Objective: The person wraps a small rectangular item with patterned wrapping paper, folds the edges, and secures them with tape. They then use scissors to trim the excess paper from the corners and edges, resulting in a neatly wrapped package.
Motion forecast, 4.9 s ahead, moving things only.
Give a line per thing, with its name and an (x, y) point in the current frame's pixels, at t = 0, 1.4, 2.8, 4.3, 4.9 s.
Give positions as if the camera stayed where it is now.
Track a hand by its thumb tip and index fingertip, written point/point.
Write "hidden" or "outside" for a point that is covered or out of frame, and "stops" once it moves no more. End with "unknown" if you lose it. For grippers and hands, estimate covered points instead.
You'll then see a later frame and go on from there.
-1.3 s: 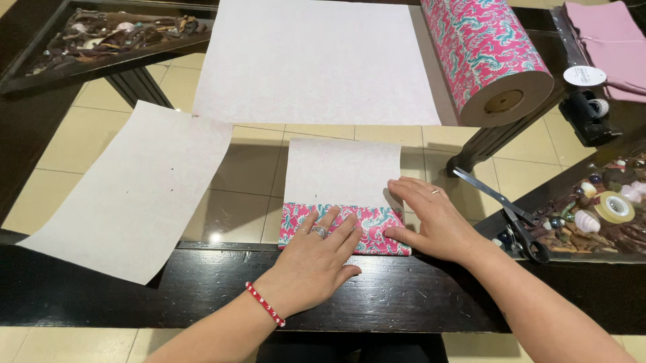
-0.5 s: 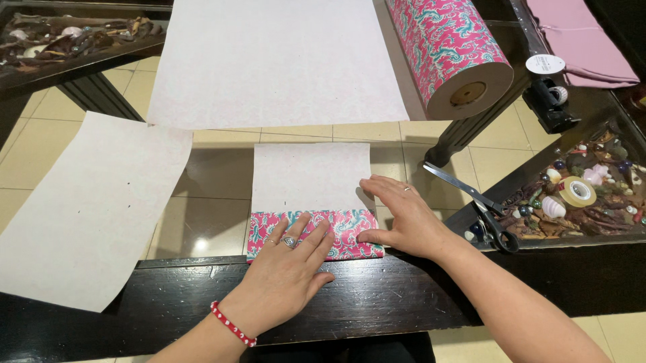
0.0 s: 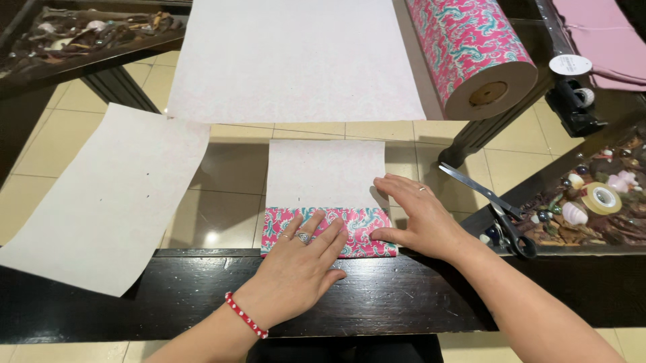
small sheet of pink patterned wrapping paper: (327, 203) (325, 214) stops
right hand: (373, 238)/(376, 184) (361, 211)/(353, 207) (362, 223)/(353, 215) (395, 210)/(388, 204) (382, 200)/(390, 195)

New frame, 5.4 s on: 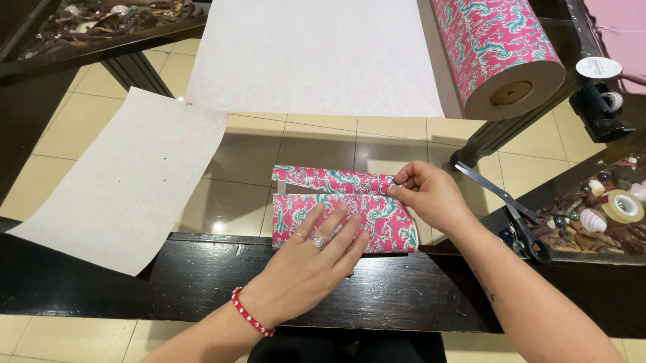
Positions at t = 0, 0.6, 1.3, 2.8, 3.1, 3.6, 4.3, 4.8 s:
small sheet of pink patterned wrapping paper: (344, 208) (339, 242) (339, 246) (342, 236) (346, 231) stops
left hand: (349, 257)/(364, 236) (314, 230)/(308, 176) (324, 240)/(332, 201) (342, 247)/(332, 207) (340, 236)/(334, 199) (356, 245)/(343, 202) (355, 244)/(353, 202) (354, 243)/(351, 202)
right hand: (388, 191)/(397, 186) (391, 202)/(398, 193) (405, 201)/(399, 191) (382, 240)/(381, 219) (382, 237)/(385, 214) (382, 237)/(383, 214) (383, 235)/(381, 209) (384, 228)/(373, 208)

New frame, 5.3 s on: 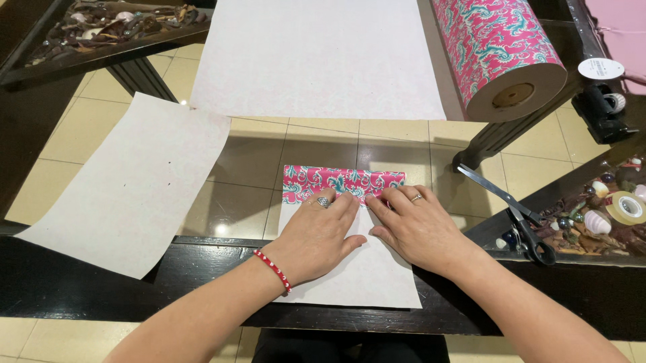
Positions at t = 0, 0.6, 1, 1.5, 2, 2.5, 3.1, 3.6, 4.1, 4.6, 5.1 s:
small sheet of pink patterned wrapping paper: (346, 231) (347, 231) (347, 231) (343, 232) (345, 213) (344, 210) stops
left hand: (363, 237)/(356, 203) (359, 238)/(339, 203) (347, 244)/(327, 206) (352, 249)/(325, 217) (339, 210)/(320, 218) (355, 170)/(327, 198) (333, 216)/(320, 204) (346, 221)/(326, 206) (335, 226)/(341, 205) (338, 219)/(345, 202) (334, 220)/(349, 199)
right hand: (371, 230)/(368, 200) (371, 229)/(372, 203) (378, 233)/(382, 205) (396, 319)/(379, 286) (390, 224)/(388, 221) (386, 212)/(386, 211) (387, 208)/(386, 206) (388, 208)/(386, 204) (396, 213)/(394, 194) (404, 218)/(413, 204) (415, 218)/(409, 198)

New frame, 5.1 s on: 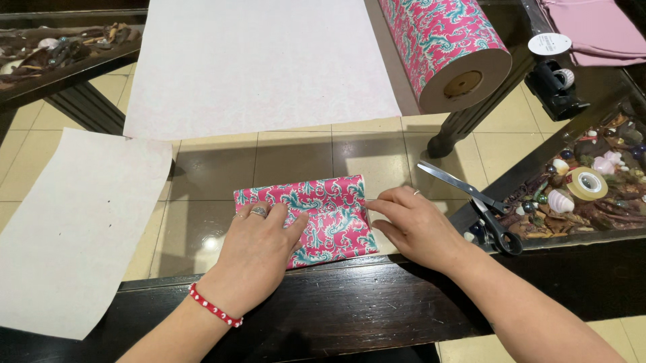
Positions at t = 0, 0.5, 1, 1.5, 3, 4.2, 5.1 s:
left hand: (293, 238)/(306, 213) (299, 235)/(305, 215) (299, 236)/(305, 214) (297, 238)/(301, 221) (307, 251)/(300, 217) (320, 244)/(306, 218) (316, 233)/(314, 205)
right hand: (376, 224)/(366, 204) (372, 221)/(365, 204) (367, 225)/(374, 192) (365, 228)/(344, 225) (339, 247)/(325, 224) (341, 246)/(332, 226) (339, 234)/(332, 208)

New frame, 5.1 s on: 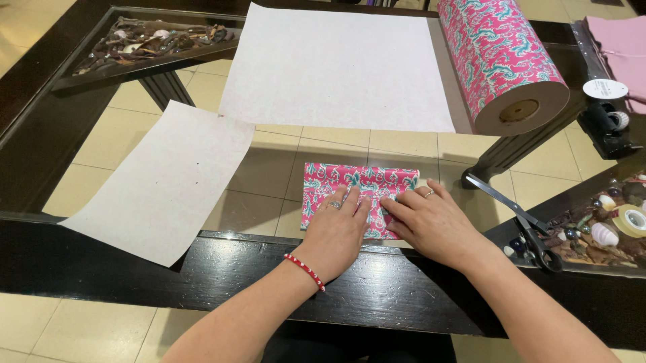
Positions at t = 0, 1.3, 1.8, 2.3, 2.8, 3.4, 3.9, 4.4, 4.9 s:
left hand: (367, 222)/(368, 198) (308, 231)/(308, 196) (369, 223)/(366, 192) (368, 223)/(366, 192) (364, 222)/(369, 191) (367, 222)/(367, 192) (337, 185)/(349, 172) (399, 204)/(377, 170) (384, 198)/(356, 168)
right hand: (387, 227)/(384, 204) (377, 230)/(379, 200) (378, 230)/(379, 200) (424, 237)/(423, 210) (347, 207)/(358, 176) (354, 209)/(370, 174) (350, 213)/(369, 175) (370, 222)/(368, 176) (361, 216)/(369, 175)

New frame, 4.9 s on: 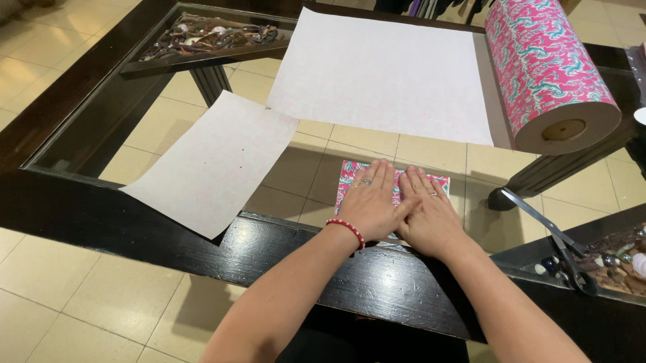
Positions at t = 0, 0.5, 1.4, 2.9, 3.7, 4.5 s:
small sheet of pink patterned wrapping paper: (393, 202) (391, 203) (391, 201) (398, 210) (378, 196) (394, 214)
black tape dispenser: (639, 151) (639, 151) (639, 151) outside (477, 172) (382, 150)
left hand: (418, 200)/(391, 169) (397, 194)/(368, 166) (414, 200)/(401, 172) (414, 220)/(427, 186) (376, 219)/(378, 225) (386, 192)/(393, 191)
right hand: (390, 218)/(402, 179) (394, 212)/(418, 180) (412, 208)/(435, 181) outside (478, 201)/(511, 169) (398, 169)/(404, 136)

